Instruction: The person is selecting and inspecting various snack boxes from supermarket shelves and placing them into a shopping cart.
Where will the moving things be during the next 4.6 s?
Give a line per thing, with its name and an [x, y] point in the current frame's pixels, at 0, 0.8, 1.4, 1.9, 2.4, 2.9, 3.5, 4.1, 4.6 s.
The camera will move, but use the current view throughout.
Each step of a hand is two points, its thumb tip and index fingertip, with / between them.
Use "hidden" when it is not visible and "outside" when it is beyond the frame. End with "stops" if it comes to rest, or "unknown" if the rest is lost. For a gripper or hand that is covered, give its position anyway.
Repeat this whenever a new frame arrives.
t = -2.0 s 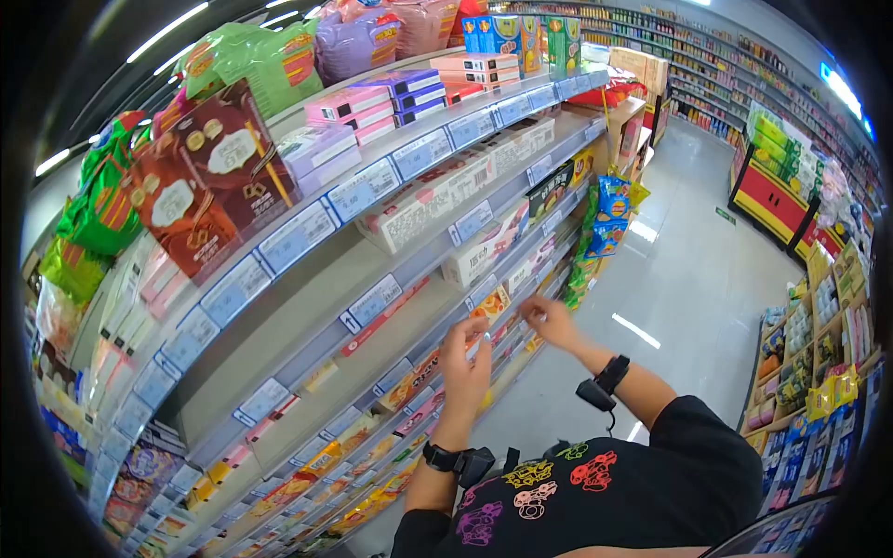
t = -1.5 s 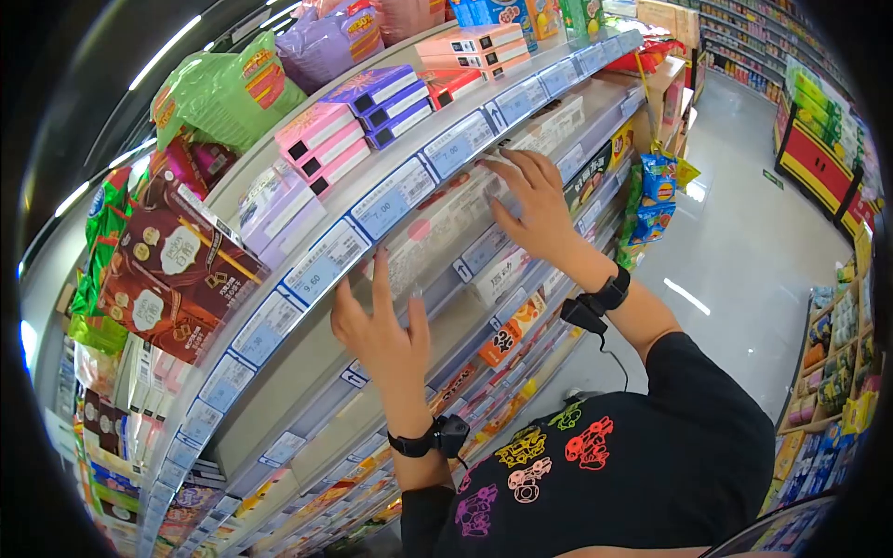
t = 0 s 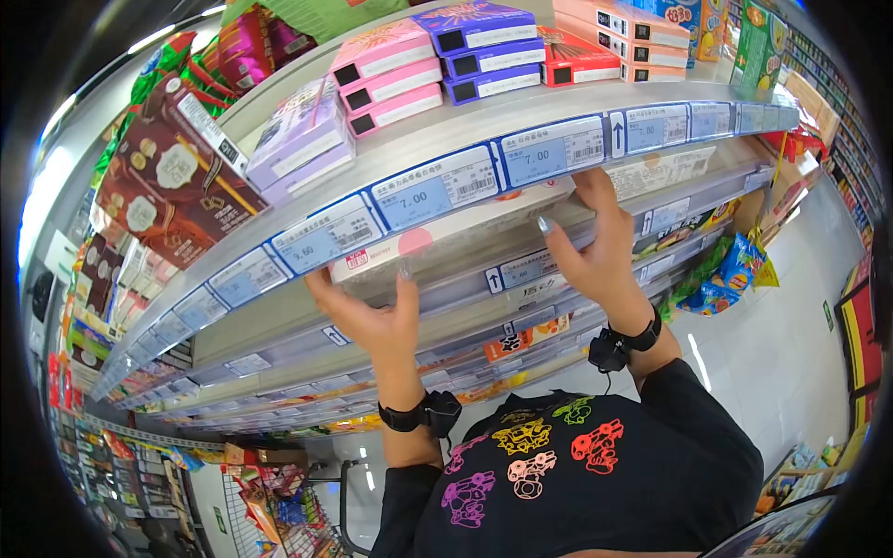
white strawberry cake box: [446, 240] [441, 294] [483, 415] [501, 534] outside outside outside [254, 555] outside
left hand: [399, 270]/[313, 251] [380, 419]/[287, 364] [359, 471]/[343, 412] [467, 521]/[493, 504] outside outside outside outside/[237, 554] outside
right hand: [550, 224]/[574, 159] [595, 298]/[600, 240] [565, 541]/[588, 491] outside outside outside outside [223, 554]/[213, 554] [237, 556]/outside

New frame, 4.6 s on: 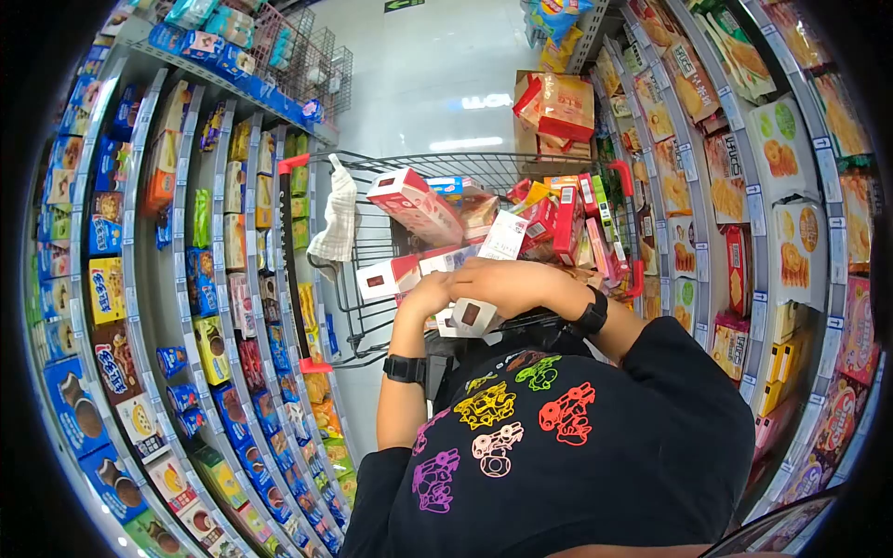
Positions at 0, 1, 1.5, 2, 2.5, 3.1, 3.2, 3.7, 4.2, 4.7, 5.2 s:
white strawberry cake box: [472, 314] [526, 261] [581, 232] [603, 226] [597, 211] [602, 217] stops
left hand: [459, 281]/[458, 284] [516, 218]/[526, 230] [539, 200]/[560, 216] [590, 267]/[593, 267] [526, 268]/[531, 268] [442, 392]/[448, 390] [442, 418]/[448, 417] [501, 511]/[502, 511] outside/[514, 557] outside outside
right hand: [490, 306]/[457, 295] [550, 284]/[562, 219] [604, 257]/[614, 241] [624, 241]/[647, 225] [582, 247]/[600, 223] [510, 427]/[519, 420] [511, 452]/[520, 446] [507, 531]/[512, 526] outside outside outside

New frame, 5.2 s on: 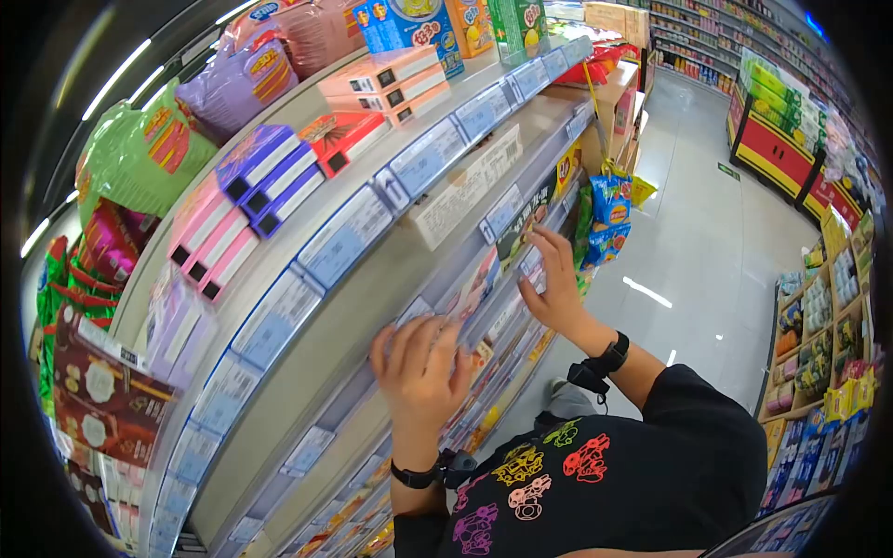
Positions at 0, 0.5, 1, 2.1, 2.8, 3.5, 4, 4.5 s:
white chocolate cake box: [465, 188] [471, 192] [472, 200] [490, 277] [628, 355] outside hidden hidden
left hand: [457, 349]/[450, 322] [440, 250]/[392, 230] [454, 243]/[402, 238] [485, 385]/[415, 330] [562, 405]/[576, 375] outside unknown
right hand: [527, 273]/[534, 233] [514, 153]/[520, 115] [502, 158]/[511, 120] [567, 255]/[577, 191] [678, 374]/[710, 322] outside unknown

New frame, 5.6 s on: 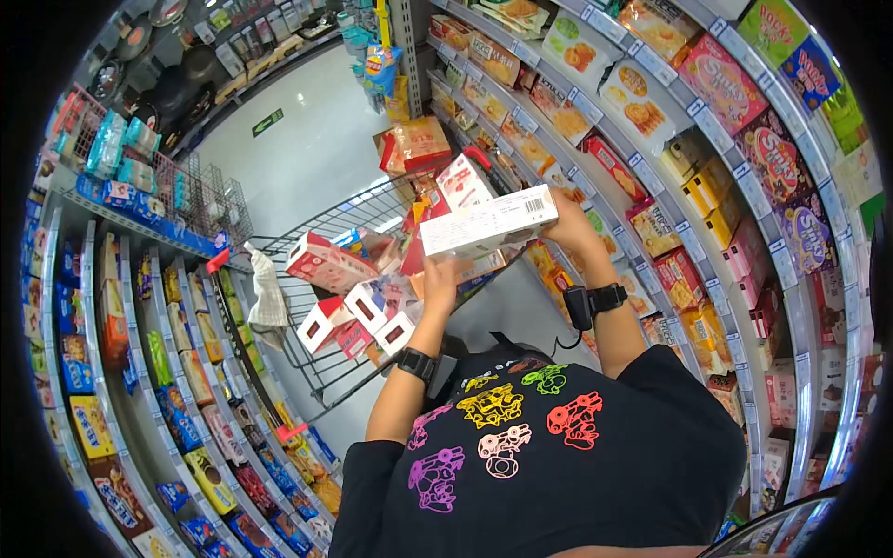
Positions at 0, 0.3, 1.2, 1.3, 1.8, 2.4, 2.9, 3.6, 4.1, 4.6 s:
white chocolate cake box: [488, 223] [476, 225] [424, 222] [427, 227] [432, 230] [439, 234] [456, 252] [489, 235] [525, 232] [547, 228]
left hand: [445, 258]/[438, 255] [418, 244]/[423, 248] [355, 218]/[359, 227] [339, 190]/[337, 194] unknown
right hand: [539, 226]/[542, 200] [512, 220]/[516, 193] [448, 211]/[439, 178] [451, 212]/[441, 181] [442, 213]/[425, 179] [464, 211]/[445, 178] [508, 232]/[499, 201] [532, 219]/[533, 196] [566, 233]/[560, 227] [576, 232]/[595, 223]

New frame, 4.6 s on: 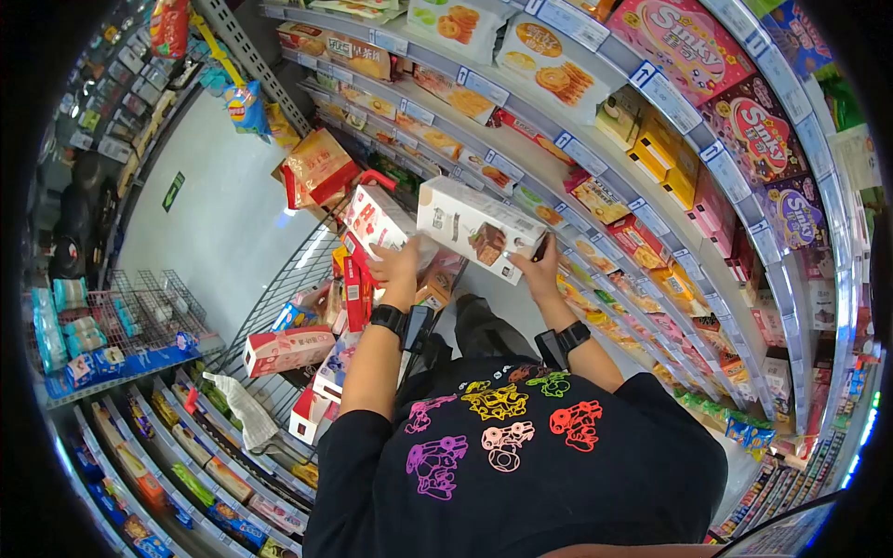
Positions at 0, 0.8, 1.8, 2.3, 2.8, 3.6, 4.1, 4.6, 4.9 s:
white chocolate cake box: [480, 230] [424, 201] [384, 203] [422, 232] stops
pink and red strawberry pie box: [289, 350] [289, 350] [289, 350] [284, 351] [289, 345] [297, 340] [402, 298] [484, 360] [533, 388]
left hand: [418, 238]/[367, 248] [383, 258]/[368, 257] [346, 317]/[337, 311] [246, 384]/[251, 379] [254, 376]/[258, 372] [272, 405]/[248, 394] [435, 397]/[340, 337] [519, 463]/[465, 427] [544, 472]/[539, 427]
right hand: [512, 253]/[532, 231] [449, 231]/[478, 206] [369, 248]/[358, 234] [275, 354]/[264, 328] [270, 360]/[255, 332] [312, 362]/[272, 325] [495, 347]/[472, 275] [568, 469]/[594, 417] [583, 484]/[619, 439]

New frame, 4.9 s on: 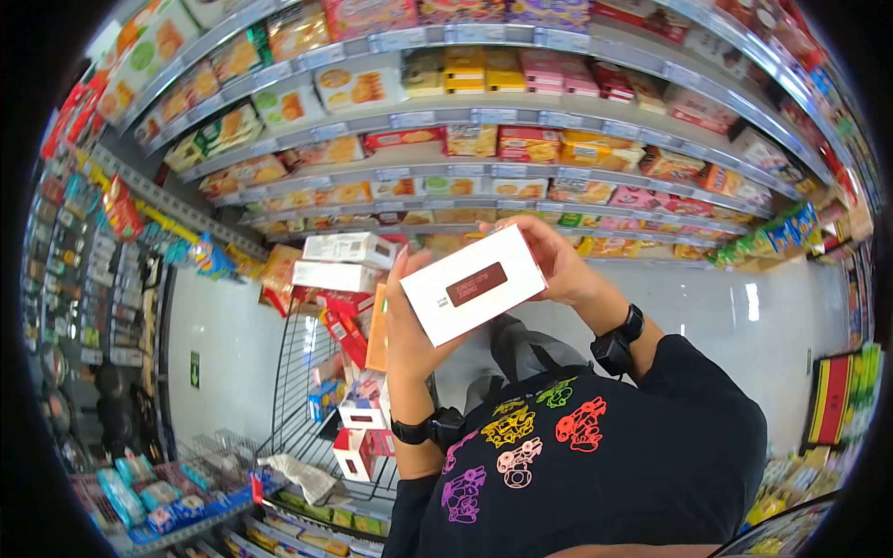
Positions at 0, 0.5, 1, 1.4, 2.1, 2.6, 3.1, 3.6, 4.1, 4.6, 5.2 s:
pink and red strawberry pie box: [473, 285] [614, 243] [671, 232] [688, 230] [705, 240] [714, 249] [730, 247] [707, 259] [721, 251] [731, 254] [716, 248]
left hand: [484, 320]/[402, 254] [478, 244]/[502, 231] [600, 260]/[592, 235] [626, 242]/[611, 222] [621, 241]/[616, 225] [619, 228]/[618, 218] [712, 283]/[671, 205] [686, 259]/[662, 210] [655, 248]/[654, 216] [634, 226]/[652, 222] [626, 231]/[621, 193]
right hand: [521, 302]/[502, 229] [688, 259]/[670, 206] [721, 242]/[713, 231] [741, 247]/[730, 227] [751, 251]/[750, 227] [763, 259]/[750, 244] [759, 254]/[739, 244] [750, 253]/[724, 247] [784, 265]/[752, 237] [756, 324]/[781, 259] [733, 295]/[756, 251]

